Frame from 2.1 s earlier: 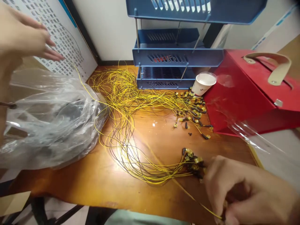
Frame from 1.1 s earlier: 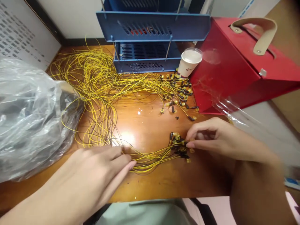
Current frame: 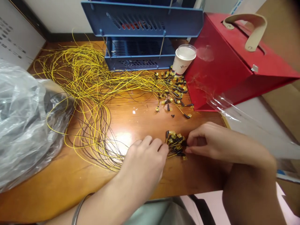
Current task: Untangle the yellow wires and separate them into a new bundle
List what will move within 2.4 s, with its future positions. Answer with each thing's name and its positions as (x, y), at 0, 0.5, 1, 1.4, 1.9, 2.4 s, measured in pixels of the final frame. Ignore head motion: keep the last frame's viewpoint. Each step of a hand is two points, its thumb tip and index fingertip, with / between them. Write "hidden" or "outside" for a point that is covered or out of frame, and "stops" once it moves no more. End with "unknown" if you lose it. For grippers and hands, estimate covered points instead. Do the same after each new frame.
yellow and black wire with connector: hidden hidden (151, 95) (158, 111) (165, 124) (128, 125)
left hand: (160, 152)/(163, 152) (165, 160)/(162, 152) (156, 110)/(152, 108) (187, 137)/(182, 136) (144, 93)/(151, 102) (149, 76)/(159, 91)
right hand: (186, 151)/(194, 155) (185, 150)/(190, 150) (177, 133)/(197, 139) (173, 119)/(173, 130) (200, 160)/(203, 176) unknown

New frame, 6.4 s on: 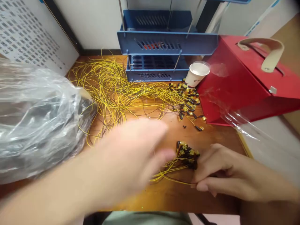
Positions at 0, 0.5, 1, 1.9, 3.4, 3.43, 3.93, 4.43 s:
yellow and black wire with connector: (171, 179) (159, 159) (162, 160) hidden hidden hidden hidden hidden
yellow and black wire with connector: hidden hidden hidden (162, 110) (171, 128) (171, 128) (180, 132) (183, 139)
right hand: (196, 187)/(204, 205) (194, 159)/(197, 162) (189, 155)/(193, 157) (194, 132)/(194, 132) (211, 130)/(208, 129) (211, 130)/(207, 129) (194, 146)/(188, 130) (194, 151)/(201, 146)

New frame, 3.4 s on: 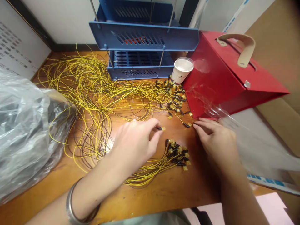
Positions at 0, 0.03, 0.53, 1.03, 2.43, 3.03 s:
yellow and black wire with connector: (158, 128) (159, 128) (167, 132) (169, 139) (183, 137) (182, 134)
left hand: (159, 131)/(157, 130) (159, 131)/(156, 130) (167, 134)/(168, 133) (163, 114)/(171, 132) (186, 114)/(185, 141) (184, 116)/(182, 143)
right hand: (197, 126)/(194, 125) (197, 125)/(194, 125) (181, 144)/(174, 129) (179, 151)/(185, 147) (216, 157)/(200, 153) (205, 139)/(196, 139)

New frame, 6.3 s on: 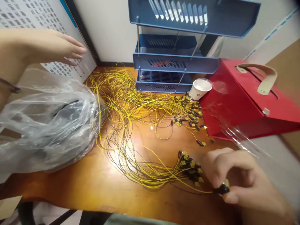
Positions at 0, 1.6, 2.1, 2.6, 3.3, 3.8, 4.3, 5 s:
yellow and black wire with connector: (141, 150) (154, 153) (125, 179) hidden hidden hidden hidden hidden
yellow and black wire with connector: hidden hidden hidden hidden (192, 152) (186, 153) (196, 163) (189, 158)
right hand: (226, 207)/(218, 191) (194, 163)/(194, 166) (196, 162)/(196, 167) (193, 156)/(199, 164) (198, 131)/(187, 134) unknown

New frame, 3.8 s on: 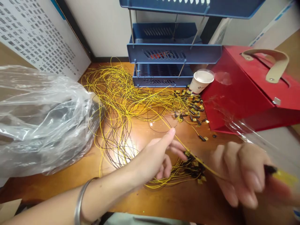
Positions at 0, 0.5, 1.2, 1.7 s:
yellow and black wire with connector: (187, 150) (199, 160) (191, 155) (177, 135)
left hand: (178, 126)/(183, 148) (199, 155)/(196, 182) (203, 168)/(195, 178) (158, 92)/(164, 97)

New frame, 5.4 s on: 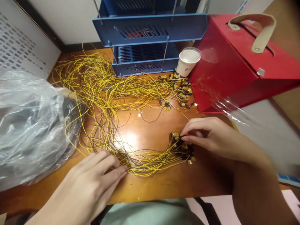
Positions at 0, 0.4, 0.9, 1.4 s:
left hand: (120, 173)/(128, 172) (116, 175)/(126, 169) (154, 113)/(150, 110) (162, 114)/(161, 109)
right hand: (183, 139)/(183, 140) (186, 137)/(182, 140) (183, 131)/(184, 135) (178, 123)/(177, 125)

